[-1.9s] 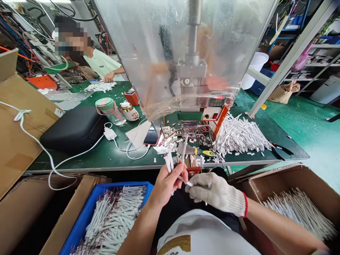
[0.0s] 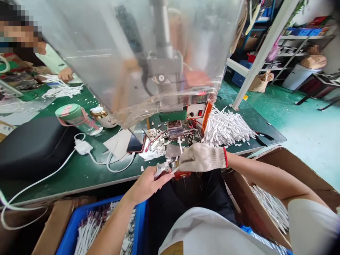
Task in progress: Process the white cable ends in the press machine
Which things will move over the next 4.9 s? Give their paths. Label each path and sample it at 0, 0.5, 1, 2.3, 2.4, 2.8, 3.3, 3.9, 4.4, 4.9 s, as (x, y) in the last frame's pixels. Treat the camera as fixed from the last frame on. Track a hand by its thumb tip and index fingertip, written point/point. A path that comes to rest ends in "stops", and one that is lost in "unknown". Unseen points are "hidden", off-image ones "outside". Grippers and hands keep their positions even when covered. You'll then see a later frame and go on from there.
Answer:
bundle of white cables: (161, 171) (132, 171) (171, 148) (165, 160) (160, 160) (161, 161) (141, 167) (151, 168) (140, 170) (173, 148)
short white cable: (181, 147) (181, 147) (181, 147) (175, 165) (170, 163) (171, 166) (151, 178) hidden hidden hidden
left hand: (172, 177)/(170, 180) (150, 176)/(149, 182) (181, 149)/(180, 150) (176, 162)/(179, 170) (172, 160)/(175, 170) (174, 161)/(176, 167) (155, 162)/(157, 171) (164, 169)/(164, 174) (156, 167)/(154, 171) (184, 146)/(181, 151)
right hand: (182, 170)/(185, 172) (230, 142)/(233, 157) (224, 121)/(226, 124) (174, 151)/(177, 157) (177, 148)/(181, 154) (174, 149)/(179, 155) (179, 145)/(181, 152) (179, 149)/(181, 151) (212, 154)/(215, 162) (223, 115)/(222, 116)

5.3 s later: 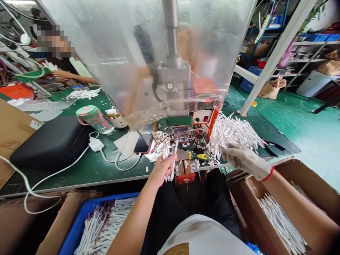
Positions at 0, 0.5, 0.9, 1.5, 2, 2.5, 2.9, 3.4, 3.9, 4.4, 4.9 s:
bundle of white cables: (166, 157) (152, 165) (152, 165) (174, 167) (178, 152) (170, 157) (160, 161) (157, 164) (153, 166) (149, 167) (152, 168)
short white cable: (174, 159) (161, 170) hidden hidden hidden hidden hidden hidden hidden hidden hidden
short white cable: hidden (186, 159) (186, 158) (187, 154) (187, 154) (177, 156) (167, 162) (165, 165) (162, 167) (158, 168) (163, 161)
short white cable: hidden hidden hidden hidden hidden hidden hidden (233, 129) (190, 157) (184, 155) (184, 159)
left hand: (178, 154)/(176, 162) (163, 160)/(165, 166) (165, 162)/(165, 171) (179, 173)/(173, 180) (186, 155)/(182, 158) (180, 156)/(180, 163) (170, 161)/(171, 168) (167, 161)/(168, 168) (164, 162)/(166, 169) (160, 164)/(162, 172) (163, 166)/(159, 180)
right hand: (220, 148)/(223, 151) (183, 146)/(184, 154) (182, 145)/(184, 153) (201, 161)/(205, 167) (212, 130)/(215, 130) unknown

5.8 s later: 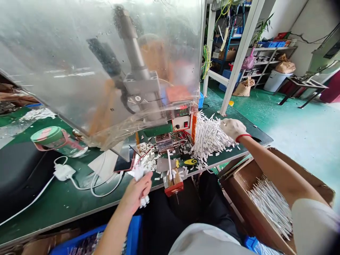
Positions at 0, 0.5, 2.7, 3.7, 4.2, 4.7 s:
bundle of white cables: (140, 180) (158, 163) (159, 165) (143, 182) (161, 177) (155, 171)
short white cable: hidden (216, 123) (166, 167) (158, 172) hidden hidden
left hand: (153, 173)/(147, 184) (168, 162)/(167, 169) (168, 161)/(168, 169) (155, 180)/(152, 193) (166, 182)/(156, 194) (165, 166)/(166, 168)
right hand: (222, 127)/(224, 127) (211, 130)/(210, 130) (206, 136)/(207, 138) (168, 155)/(175, 160) (189, 154)/(196, 160) (209, 125)/(211, 126)

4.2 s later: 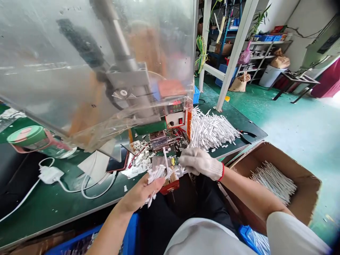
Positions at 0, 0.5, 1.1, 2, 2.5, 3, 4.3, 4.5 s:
bundle of white cables: (155, 177) (149, 171) (144, 175) (138, 176) (140, 178) (161, 159) (133, 183) (148, 176)
short white cable: (166, 161) (166, 161) (151, 172) (151, 169) hidden hidden hidden hidden
short white cable: hidden hidden (173, 164) (168, 166) (168, 166) (168, 166) (147, 172) hidden
left hand: (161, 182)/(151, 195) (160, 165)/(161, 167) (154, 167)/(155, 177) (153, 177)/(152, 184) (153, 174)/(151, 188) (169, 159)/(166, 163) (147, 181)/(148, 190) (157, 178)/(156, 188)
right hand: (185, 152)/(192, 158) (206, 121)/(207, 122) (170, 159)/(175, 164) (161, 157)/(168, 158) (209, 124)/(207, 125) (198, 129)/(201, 132) (161, 154)/(168, 156) (156, 164)/(165, 167)

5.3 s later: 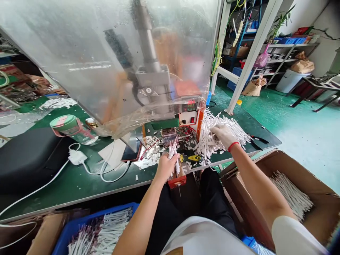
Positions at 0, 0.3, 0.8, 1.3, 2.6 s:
bundle of white cables: (172, 152) (157, 161) (141, 175) (154, 172) (158, 162)
short white cable: (177, 165) (165, 162) hidden hidden hidden
short white cable: hidden (199, 151) (178, 161) hidden (165, 160)
left hand: (179, 153)/(178, 159) (166, 158)/(167, 167) (151, 171)/(152, 182) (163, 172)/(160, 184) (166, 159)/(167, 168)
right hand: (211, 130)/(213, 133) (196, 146)/(197, 149) (174, 151)/(177, 156) (170, 154)/(176, 156) (185, 150)/(188, 157)

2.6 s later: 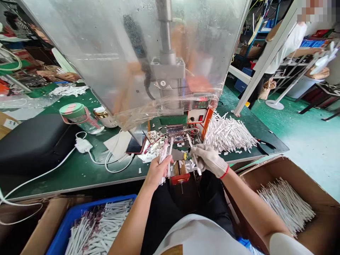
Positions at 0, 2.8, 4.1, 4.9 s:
bundle of white cables: (163, 157) (170, 166) (148, 185) (172, 183)
left hand: (171, 156)/(172, 164) (181, 167)/(174, 176) (156, 177)/(157, 178) (186, 189)/(186, 192)
right hand: (191, 148)/(193, 155) (192, 158)/(188, 153) (211, 130)/(213, 133) (195, 173)/(192, 162)

